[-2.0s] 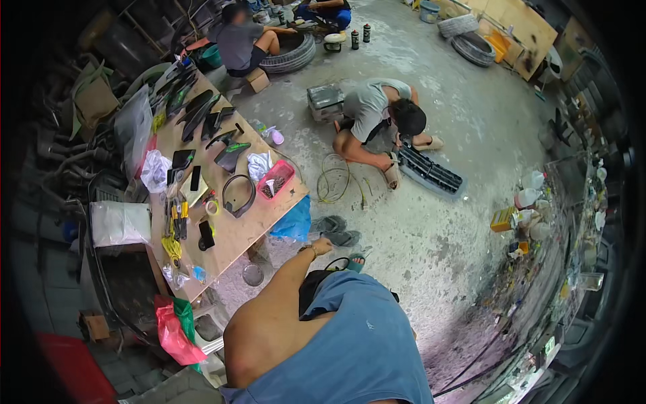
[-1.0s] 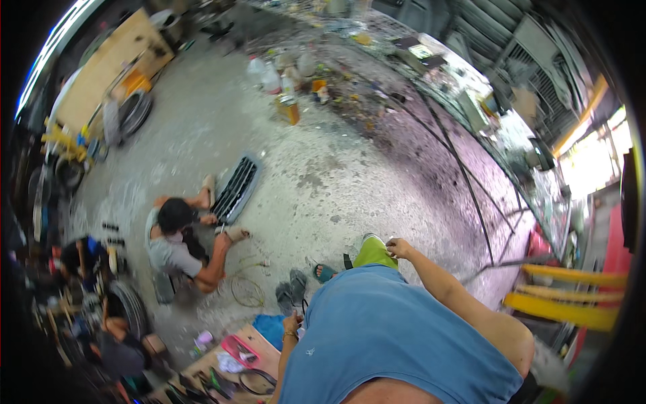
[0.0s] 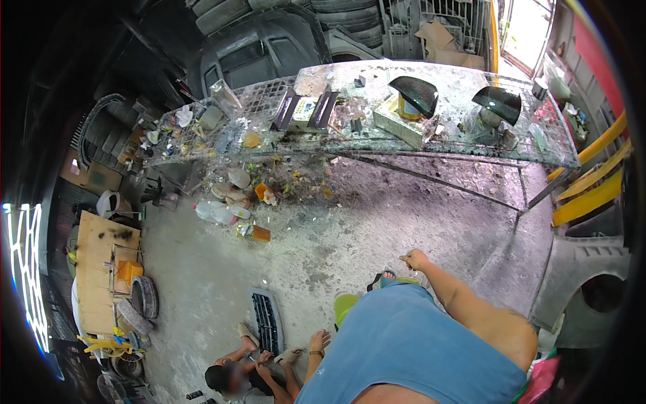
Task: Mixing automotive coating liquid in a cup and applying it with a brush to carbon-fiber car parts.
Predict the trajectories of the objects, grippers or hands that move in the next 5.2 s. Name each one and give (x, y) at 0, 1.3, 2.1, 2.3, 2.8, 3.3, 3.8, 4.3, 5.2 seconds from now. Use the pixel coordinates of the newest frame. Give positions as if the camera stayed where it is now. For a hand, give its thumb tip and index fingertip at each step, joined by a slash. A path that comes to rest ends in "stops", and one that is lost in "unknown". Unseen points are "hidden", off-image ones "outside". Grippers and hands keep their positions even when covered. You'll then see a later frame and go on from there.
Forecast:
left hand: (327, 331)/(327, 329) (289, 235)/(293, 240) (293, 218)/(295, 223) (287, 215)/(289, 222) (278, 210)/(280, 215) (274, 217)/(277, 222) (277, 206)/(280, 212) (277, 206)/(279, 212) (289, 210)/(291, 214)
right hand: (400, 260)/(407, 267) (358, 127)/(363, 126) (352, 126)/(353, 120) (356, 151)/(358, 154) (354, 127)/(353, 117) (346, 124)/(345, 109) (341, 130)/(338, 116) (344, 131)/(345, 117) (385, 170)/(384, 168)

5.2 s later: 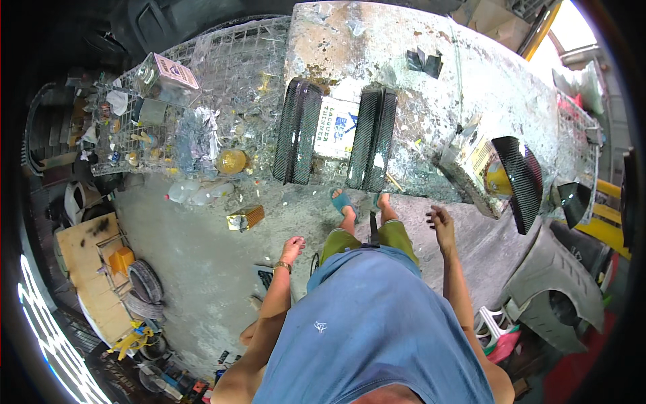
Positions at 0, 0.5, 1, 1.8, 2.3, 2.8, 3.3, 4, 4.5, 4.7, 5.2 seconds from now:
left hand: (303, 236)/(305, 236) (314, 238)/(316, 241) (317, 259)/(322, 260) (311, 253)/(315, 254) (269, 202)/(291, 194) (260, 188)/(282, 182) (276, 188)/(299, 181) (318, 180)/(345, 177) (293, 226)/(299, 229) (290, 236)/(293, 238) (303, 219)/(307, 219)
right hand: (433, 216)/(431, 208) (446, 274)/(445, 272) (429, 234)/(429, 231) (415, 232)/(413, 228) (416, 246)/(415, 243) (418, 249)/(416, 244) (419, 245)/(417, 240) (422, 253)/(420, 248) (416, 245)/(414, 240) (419, 243)/(418, 236) (427, 240)/(429, 230)

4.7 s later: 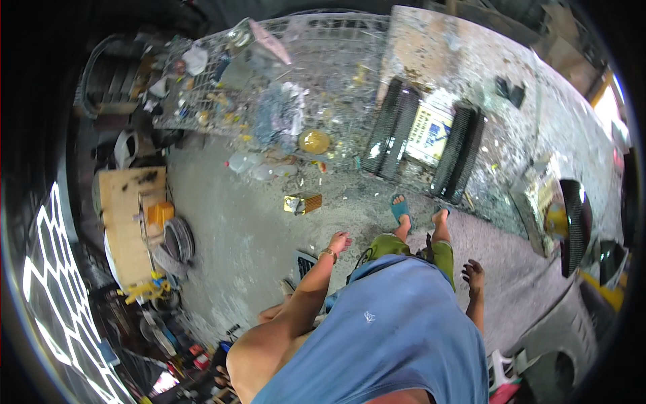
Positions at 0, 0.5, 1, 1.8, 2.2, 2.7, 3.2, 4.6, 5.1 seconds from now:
clear plastic cup with amber coating: (314, 142) (314, 142) (314, 142) (314, 142) (314, 142) (323, 140) (334, 140) (234, 281) (207, 249)
left hand: (349, 229)/(350, 233) (366, 216)/(369, 218) (355, 242)/(358, 244) (334, 261)/(336, 267) (306, 165)/(309, 169) (320, 136)/(319, 137) (345, 143)/(324, 125) (232, 286)/(242, 286) (206, 255)/(214, 255)
right hand: (468, 266)/(469, 260) (476, 266)/(479, 256) (493, 252)/(496, 244) (469, 268)/(468, 262) (464, 273)/(463, 267) (425, 278)/(427, 274) (430, 272)/(431, 270) (331, 227)/(335, 224) (298, 223)/(301, 222)

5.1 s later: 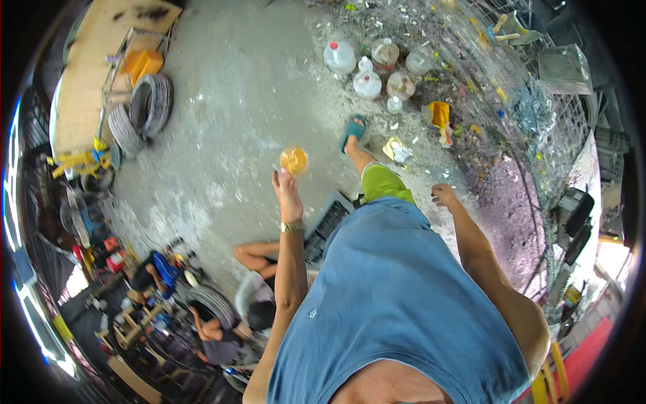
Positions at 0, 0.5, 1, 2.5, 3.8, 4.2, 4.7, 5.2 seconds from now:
clear plastic cup with amber coating: (294, 161) (275, 90) (293, 50) (312, 65) (311, 71) (316, 70) stops
uncapped clear jug: (367, 85) (367, 85) (367, 85) (367, 85) (348, 36) stops
small clear bottle with white cap: (364, 66) (364, 66) (364, 66) (364, 66) (364, 66) (364, 66) (367, 66) (363, 52)
left hand: (282, 171)/(277, 169) (267, 94)/(256, 101) (287, 53)/(277, 56) (312, 68)/(316, 63) (307, 71)/(310, 66) (315, 71)/(317, 66) stops
right hand: (432, 190)/(431, 189) (356, 117)/(355, 116) (340, 74)/(346, 72) (365, 91)/(370, 94) (342, 39)/(345, 38) (374, 99)/(374, 99) (364, 64)/(367, 67) (363, 50)/(365, 53)

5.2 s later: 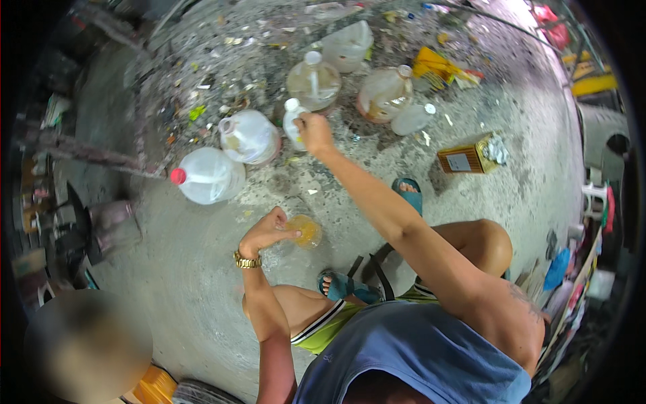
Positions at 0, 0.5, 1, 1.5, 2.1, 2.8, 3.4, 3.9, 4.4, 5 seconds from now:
clear plastic cup with amber coating: (303, 230) (308, 215) (305, 188) (311, 186) (316, 180) (323, 183) (327, 185) (328, 184) (316, 177) (331, 182)
uncapped brown-stained resin jug: (385, 94) (385, 94) (366, 95) (367, 158) (402, 184) (413, 180) (414, 181) (411, 182) (386, 183) (418, 181)
left hand: (300, 237)/(286, 223) (301, 218)/(290, 209) (291, 195)/(286, 184) (297, 193)/(292, 185) (312, 187)/(297, 176) (322, 188)/(299, 178) (325, 190)/(303, 178) (326, 189)/(305, 178) (316, 185)/(291, 172) (330, 186)/(308, 178)
right hand: (295, 121)/(300, 122) (389, 112)/(405, 96) (364, 93)/(366, 92) (364, 112)/(372, 120) (352, 178)/(358, 168) (353, 180)/(358, 171) (358, 178)/(363, 168) (362, 181)/(366, 170) (362, 177)/(364, 169) (366, 179)/(372, 169)

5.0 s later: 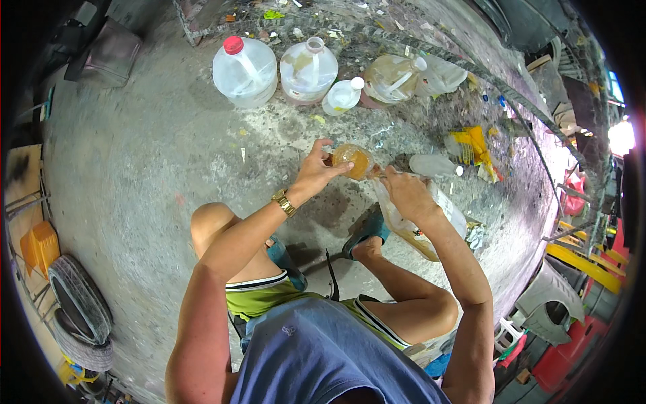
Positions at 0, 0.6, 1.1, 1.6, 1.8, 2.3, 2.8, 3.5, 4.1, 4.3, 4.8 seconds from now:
clear plastic cup with amber coating: (351, 162) (351, 166) (351, 149) (348, 144) (343, 147) (346, 161) (351, 159) (350, 162) (352, 162) (353, 162) (355, 141)
uncapped brown-stained resin jug: (420, 214) (422, 215) (396, 193) (406, 140) (410, 128) stops
tall translucent bottle with yellow label: (434, 165) (434, 165) (434, 165) (434, 165) (434, 165) (434, 165) (408, 205) (396, 226) (396, 227) (395, 224) (388, 173)
left hand: (352, 164)/(332, 143) (350, 170)/(332, 149) (344, 153)/(327, 130) (333, 148)/(320, 133) (332, 151)/(321, 134) (336, 160)/(326, 143) (346, 160)/(332, 144) (348, 166)/(333, 148) (350, 166)/(335, 148) (351, 167)/(336, 147) (348, 145)/(333, 131)
right hand: (385, 181)/(393, 177) (385, 181)/(392, 177) (394, 178)/(399, 171) (428, 139)/(427, 142) (423, 142)/(424, 139) (439, 172)/(441, 172) (412, 171)/(416, 170) (375, 182)/(384, 185) (376, 182)/(385, 186) (376, 180)/(384, 182) (399, 171)/(404, 174)

